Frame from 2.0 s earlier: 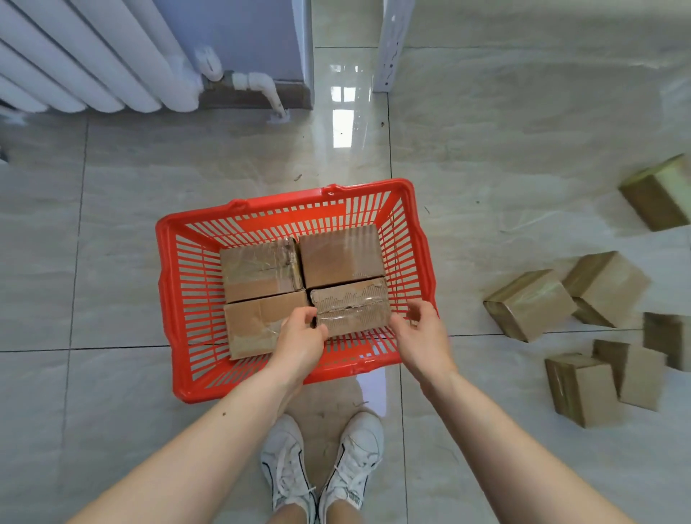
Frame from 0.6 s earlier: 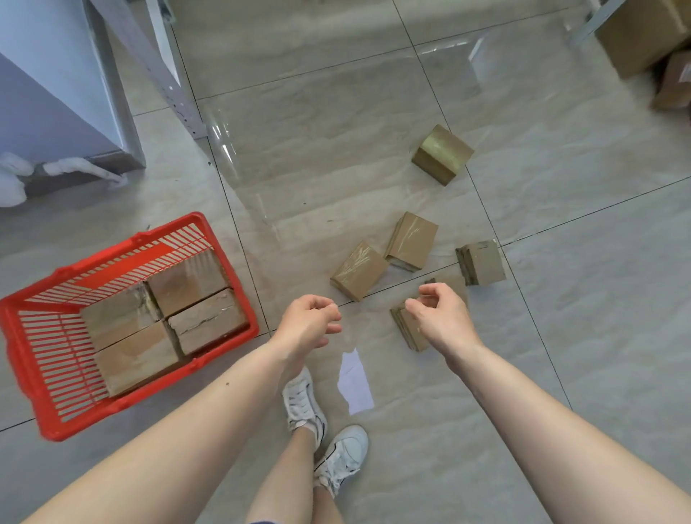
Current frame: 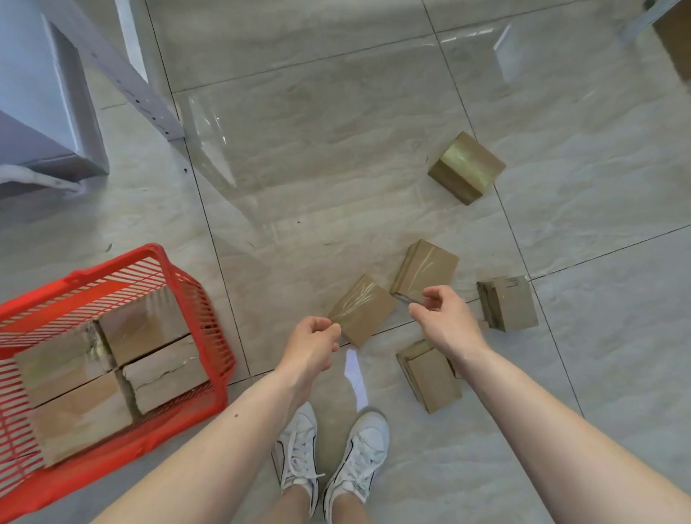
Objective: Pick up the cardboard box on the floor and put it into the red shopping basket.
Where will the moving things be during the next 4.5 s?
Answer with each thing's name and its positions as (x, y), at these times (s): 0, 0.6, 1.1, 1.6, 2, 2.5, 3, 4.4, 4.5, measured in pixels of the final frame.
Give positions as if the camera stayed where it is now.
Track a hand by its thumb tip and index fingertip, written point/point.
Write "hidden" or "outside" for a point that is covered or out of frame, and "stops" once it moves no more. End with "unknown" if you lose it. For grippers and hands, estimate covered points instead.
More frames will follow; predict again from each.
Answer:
cardboard box with wrinkled clear tape: (362, 310) (361, 310) (360, 305) (338, 260) (292, 287) (78, 412) outside (29, 372) (29, 371)
left hand: (336, 324)/(334, 322) (349, 320)/(334, 309) (344, 311)/(316, 287) (325, 282)/(224, 215) (287, 325)/(187, 291) (30, 498)/outside outside outside outside
right hand: (412, 302)/(423, 290) (378, 302)/(389, 286) (384, 298)/(393, 292) (374, 256)/(406, 253) (324, 292)/(365, 282) (53, 440)/(121, 409) outside (27, 381)/(54, 361) (23, 381)/(56, 357)

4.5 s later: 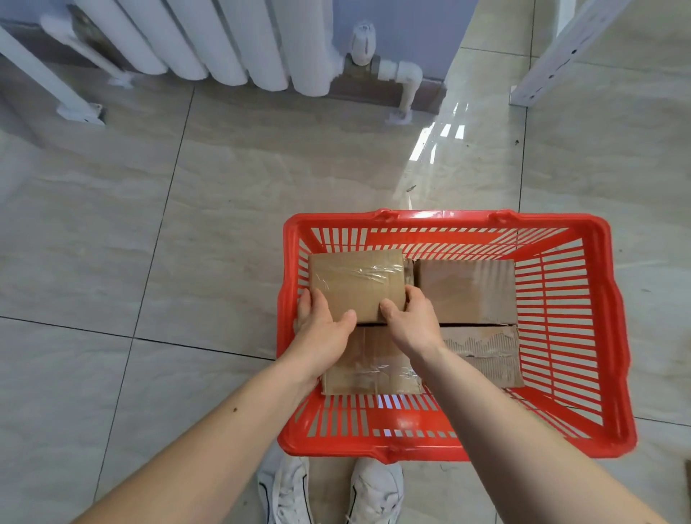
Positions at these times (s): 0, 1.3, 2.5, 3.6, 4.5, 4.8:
left hand: (349, 304)/(313, 280) outside outside outside outside outside
right hand: (383, 299)/(397, 286) outside outside outside outside outside

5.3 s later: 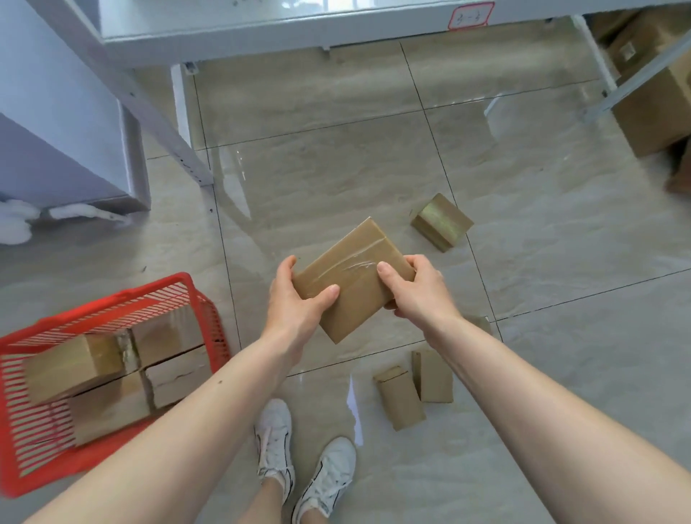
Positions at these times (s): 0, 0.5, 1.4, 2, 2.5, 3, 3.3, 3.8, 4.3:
cardboard box with clear tape strip: (352, 279) (200, 327) (57, 367) (117, 344) (139, 336) stops
left hand: (338, 284)/(295, 251) (165, 355)/(119, 336) (0, 421)/outside (80, 376)/(72, 359) (106, 360)/(95, 348) (65, 365)/(64, 351) (51, 370)/(59, 352) (153, 420)/(166, 401) (318, 476)/(319, 457)
right hand: (376, 261)/(388, 263) (218, 313)/(241, 315) (54, 370)/(109, 358) (131, 347)/(153, 340) (163, 340)/(180, 329) (131, 352)/(159, 345) (126, 364)/(141, 365) (231, 424)/(241, 424) (397, 506)/(399, 502)

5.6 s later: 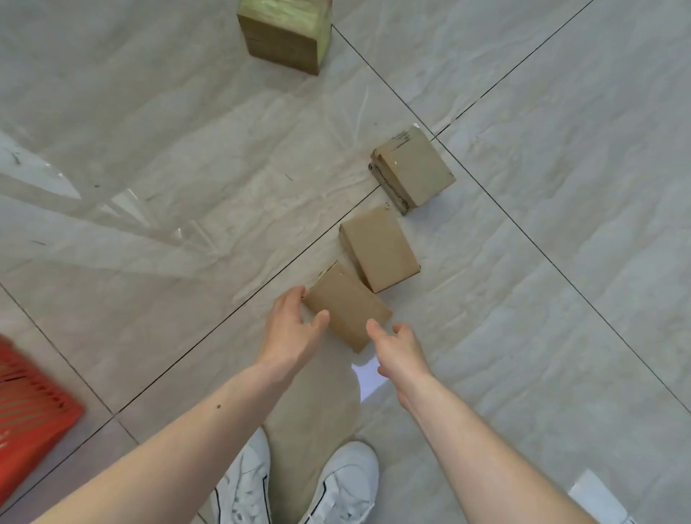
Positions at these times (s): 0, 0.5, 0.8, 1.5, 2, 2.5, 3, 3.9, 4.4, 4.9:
small plain cardboard box: (347, 306) (346, 312) (327, 293) (9, 244) outside hidden hidden outside outside outside
left hand: (323, 309)/(302, 284) (323, 310)/(314, 289) (287, 286)/(260, 251) unknown
right hand: (371, 318)/(395, 323) (356, 320)/(371, 323) (348, 295)/(380, 313) outside/(78, 293) unknown

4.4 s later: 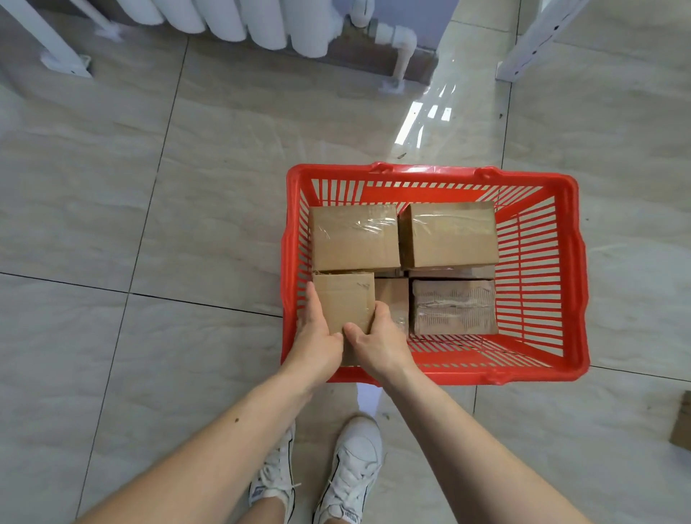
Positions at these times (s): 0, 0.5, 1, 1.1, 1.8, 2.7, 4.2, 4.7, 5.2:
small plain cardboard box: (344, 310) (339, 302) (328, 295) stops
small cardboard box with nicked corner: (682, 421) (682, 421) (682, 421) (682, 421) (682, 421) (682, 421) outside outside outside
left hand: (338, 330)/(305, 278) (333, 317)/(306, 276) (368, 326)/(345, 280) (394, 328)/(371, 282) outside outside outside outside outside
right hand: (347, 322)/(366, 304) (344, 321)/(364, 295) (400, 327)/(424, 315) (434, 332)/(453, 321) outside outside outside outside outside

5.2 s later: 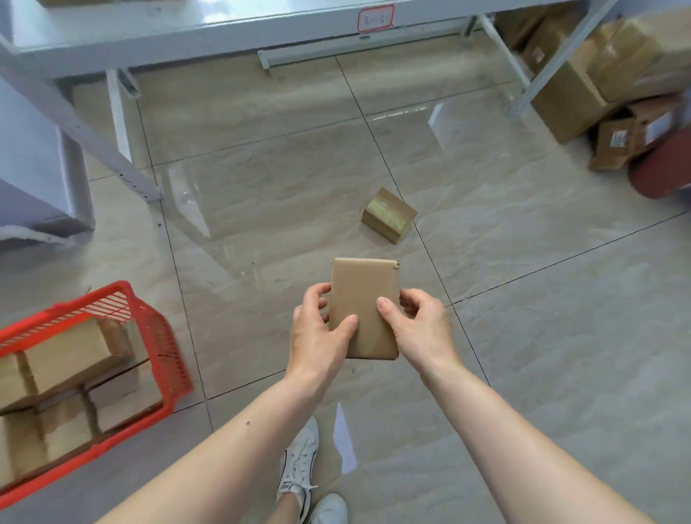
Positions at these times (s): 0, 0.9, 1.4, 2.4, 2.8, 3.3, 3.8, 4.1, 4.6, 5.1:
small cardboard box with nicked corner: (365, 308) outside outside (40, 437) (29, 440) stops
left hand: (354, 315)/(336, 284) outside outside (4, 464)/outside outside outside outside outside (93, 449)/(103, 417) (297, 384)/(287, 363)
right hand: (375, 298)/(384, 295) outside/(11, 456) outside (31, 443)/(59, 417) (18, 448)/(50, 421) (22, 442)/(57, 418) (12, 436)/(58, 417) (2, 446)/(45, 433) (168, 439)/(183, 436) (364, 387)/(375, 387)

